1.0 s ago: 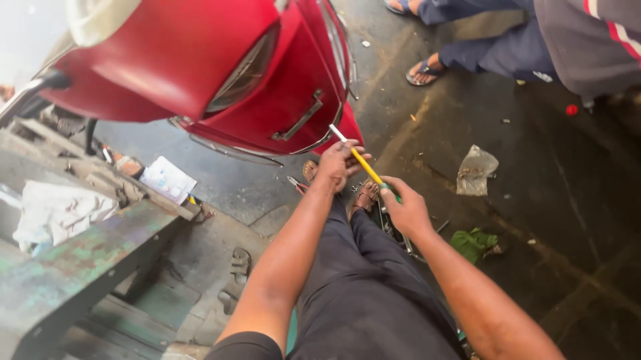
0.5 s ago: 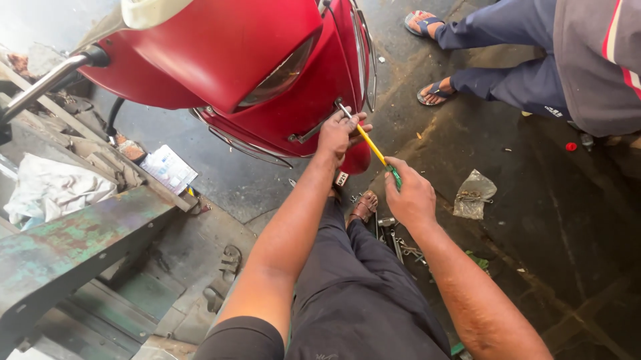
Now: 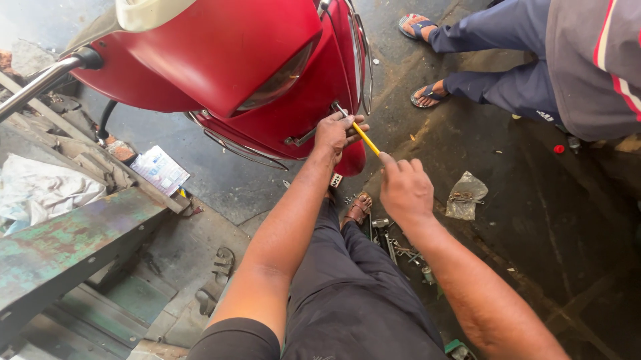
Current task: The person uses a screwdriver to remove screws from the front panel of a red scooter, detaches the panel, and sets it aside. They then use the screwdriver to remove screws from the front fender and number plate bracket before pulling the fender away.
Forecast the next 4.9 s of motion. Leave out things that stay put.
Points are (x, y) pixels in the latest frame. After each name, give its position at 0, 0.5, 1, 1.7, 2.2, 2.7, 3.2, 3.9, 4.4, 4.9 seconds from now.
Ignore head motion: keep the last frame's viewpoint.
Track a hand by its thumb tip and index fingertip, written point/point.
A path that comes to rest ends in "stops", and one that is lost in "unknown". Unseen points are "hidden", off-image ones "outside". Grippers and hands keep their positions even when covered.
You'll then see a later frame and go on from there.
yellow screwdriver with green handle: (371, 144) (369, 140) (338, 170) (323, 175) (326, 174) (326, 174) (260, 310) (260, 299) (353, 253) (460, 240)
left hand: (350, 116)/(355, 113) (350, 114)/(348, 106) (319, 146)/(309, 131) (305, 151)/(299, 139) (309, 148)/(303, 136) (311, 152)/(314, 147) (249, 292)/(239, 282) (252, 290)/(245, 278) (332, 250)/(332, 240) (296, 140)/(274, 115)
right hand: (384, 172)/(384, 153) (379, 159)/(381, 149) (359, 195)/(357, 179) (334, 201)/(333, 186) (329, 188)/(332, 179) (333, 186)/(335, 180) (314, 148)/(315, 149) (310, 142)/(314, 147) (363, 270)/(364, 254) (447, 252)/(446, 258)

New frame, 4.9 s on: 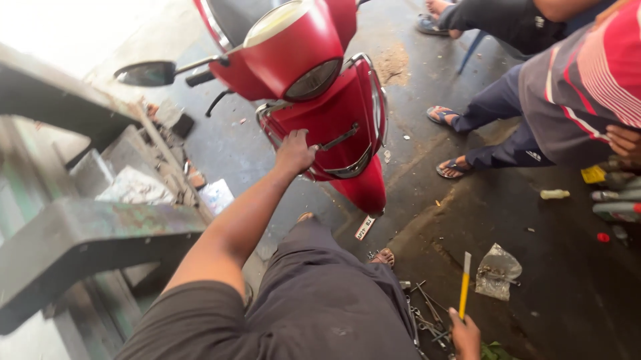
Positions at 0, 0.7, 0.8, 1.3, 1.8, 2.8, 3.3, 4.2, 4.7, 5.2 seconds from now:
yellow screwdriver with green handle: (464, 298) (409, 322) (412, 321) (412, 327) (417, 341) (405, 335) (399, 322) (337, 337) (291, 300) (331, 282)
left hand: (317, 148)/(307, 130) (344, 123)/(326, 92) (342, 123)/(324, 92) (345, 97)/(326, 79) (342, 99)/(321, 78) (348, 128)/(346, 97) (318, 207)/(313, 204) (237, 171)/(229, 170) (187, 229)/(179, 228) (204, 214)/(212, 211)
right hand: (450, 308)/(450, 317) (392, 328)/(386, 333) (394, 326)/(388, 331) (395, 334)/(390, 340) (397, 350)/(394, 355) (388, 341)/(385, 346) (381, 329)/(376, 337) (327, 339)/(326, 339) (284, 305)/(285, 323) (319, 295)/(325, 300)

